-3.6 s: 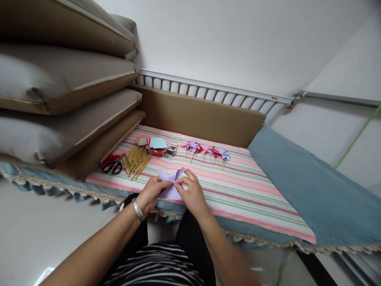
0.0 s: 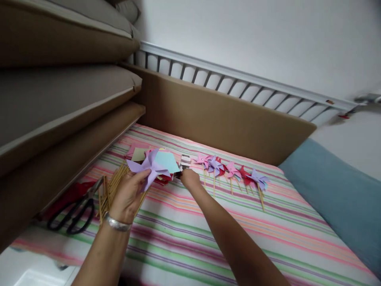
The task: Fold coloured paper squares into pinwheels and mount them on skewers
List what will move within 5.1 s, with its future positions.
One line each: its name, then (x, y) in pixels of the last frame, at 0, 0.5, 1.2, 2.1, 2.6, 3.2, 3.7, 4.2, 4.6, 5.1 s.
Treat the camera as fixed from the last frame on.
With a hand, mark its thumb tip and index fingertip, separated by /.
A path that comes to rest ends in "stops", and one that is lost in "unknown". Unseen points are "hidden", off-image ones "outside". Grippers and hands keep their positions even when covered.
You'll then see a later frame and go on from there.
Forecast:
purple paper pinwheel: (151, 168) (145, 168) (149, 171) (166, 175) (195, 188) (196, 192) (196, 191) (196, 193) (198, 195) (199, 197)
left hand: (155, 170)/(152, 164) (149, 168)/(147, 163) (154, 171)/(151, 165) (170, 176)/(167, 172) (198, 188)/(196, 185) (202, 193)/(200, 189) (201, 192)/(200, 190) (202, 193)/(201, 191) (205, 197)/(203, 194) (206, 198)/(203, 193)
right hand: (179, 175)/(180, 176) (177, 173)/(180, 173) (185, 202)/(183, 204) (186, 199)/(182, 199) (207, 195)/(202, 196) (203, 195)/(200, 194) (202, 196)/(199, 196) (202, 196)/(201, 196) (204, 196)/(204, 197) (204, 195)/(205, 198)

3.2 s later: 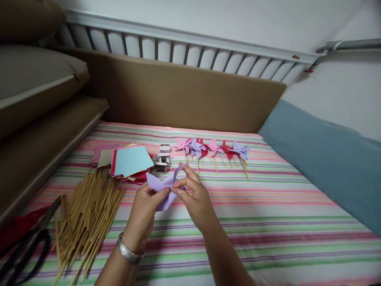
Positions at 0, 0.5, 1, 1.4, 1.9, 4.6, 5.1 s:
purple paper pinwheel: (167, 188) (166, 187) (167, 189) (169, 191) (170, 193) (130, 227) (161, 213)
left hand: (172, 187)/(171, 183) (171, 186)/(171, 184) (172, 188)/(172, 185) (176, 192)/(175, 187) (177, 192)/(175, 186) (122, 235)/(137, 212) (156, 211)/(158, 208)
right hand: (175, 188)/(172, 188) (175, 190)/(171, 191) (174, 190)/(173, 191) (176, 189)/(177, 191) (175, 189)/(178, 192) (87, 209)/(82, 216) (163, 189)/(160, 183)

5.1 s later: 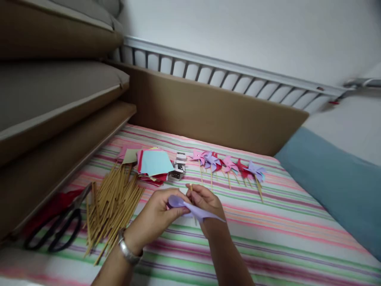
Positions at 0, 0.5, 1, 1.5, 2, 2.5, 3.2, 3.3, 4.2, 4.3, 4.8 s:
purple paper pinwheel: (194, 211) (223, 196) (220, 196) (222, 196) (218, 198) (217, 195) (217, 194) (217, 194) (218, 191) stops
wooden skewer: (193, 200) (213, 188) (212, 188) (213, 188) (213, 188) (210, 188) (209, 187) (208, 187) stops
left hand: (190, 208)/(191, 206) (196, 198)/(200, 198) (192, 196)/(196, 195) (193, 195)/(196, 195) (194, 196)/(195, 196) (193, 194)/(195, 193) (193, 194)/(193, 194) (193, 194)/(193, 194) (189, 192)/(188, 193) stops
right hand: (192, 191)/(187, 186) (200, 192)/(196, 191) (198, 192)/(194, 192) (199, 191)/(195, 192) (200, 192)/(196, 187) (198, 192)/(194, 191) (196, 195)/(193, 192) (196, 196)/(193, 192) (200, 197)/(193, 189) stops

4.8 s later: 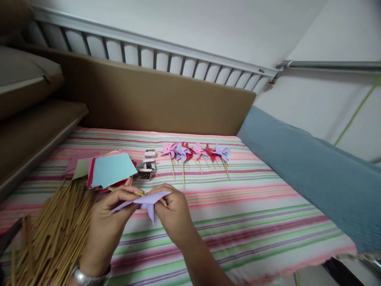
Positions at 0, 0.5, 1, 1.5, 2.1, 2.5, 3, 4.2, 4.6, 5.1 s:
purple paper pinwheel: (146, 201) (133, 190) (145, 195) (203, 152) stops
wooden skewer: (142, 193) (158, 214) (164, 219) (208, 168) (206, 165) (207, 169) stops
light blue paper square: (114, 169) (114, 169) (114, 169) (114, 169) (114, 169) (114, 169) (113, 170) (125, 188) (135, 180) (144, 181)
left hand: (141, 199)/(138, 201) (130, 193)/(124, 185) (143, 199)/(135, 179) (128, 186)/(119, 171) (125, 190)/(127, 185) (33, 194)/(32, 189) (27, 196)/(31, 190) (112, 187)/(117, 178) (122, 183)/(123, 171) (135, 183)/(139, 177)
right hand: (156, 202)/(142, 196) (163, 217)/(159, 210) (170, 229)/(168, 233) (211, 170)/(213, 168) (202, 171)/(201, 169) (117, 186)/(112, 181) (114, 185)/(109, 176) (136, 205)/(120, 204) (160, 189)/(158, 182) (150, 194)/(150, 194)

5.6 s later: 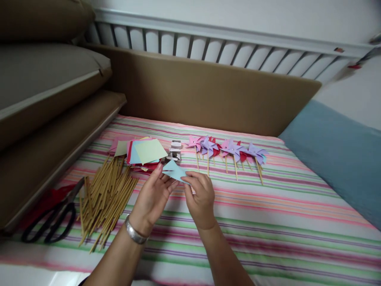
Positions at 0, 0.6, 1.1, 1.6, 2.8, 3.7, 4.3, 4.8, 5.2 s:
light blue paper square: (174, 171) (165, 170) (171, 175) (174, 176) (182, 182) (159, 173) (172, 175) (174, 178) (175, 179)
left hand: (162, 164)/(171, 165) (156, 169)/(159, 166) (167, 173)/(169, 172) (175, 178)/(175, 175) (178, 180)/(177, 178) (160, 171)/(158, 170) (171, 179)/(169, 179) (173, 183)/(172, 183) (174, 187)/(173, 187)
right hand: (188, 182)/(181, 179) (175, 189)/(168, 186) (174, 185)/(173, 187) (177, 181)/(179, 183) (185, 179)/(188, 169) (174, 191)/(164, 184) (174, 186)/(171, 187) (175, 184)/(174, 186) (174, 186)/(175, 187)

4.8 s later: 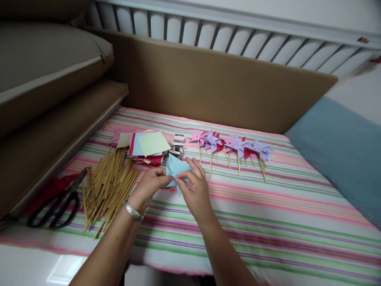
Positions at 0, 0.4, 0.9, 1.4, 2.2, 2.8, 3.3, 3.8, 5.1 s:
light blue paper square: (177, 171) (178, 172) (183, 189) (182, 190) (182, 176) (162, 167) (173, 173) (172, 174) (179, 176)
left hand: (176, 176)/(176, 176) (178, 180)/(176, 180) (177, 192)/(177, 193) (178, 193)/(178, 193) (184, 175)/(183, 173) (163, 165)/(162, 162) (178, 175)/(177, 174) (178, 177)/(178, 175) (182, 175)/(181, 173)
right hand: (178, 177)/(177, 179) (177, 179)/(178, 180) (182, 190)/(180, 166) (181, 191)/(179, 167) (183, 173)/(188, 162) (178, 181)/(170, 177) (178, 177)/(178, 179) (178, 177)/(178, 179) (181, 174)/(185, 163)

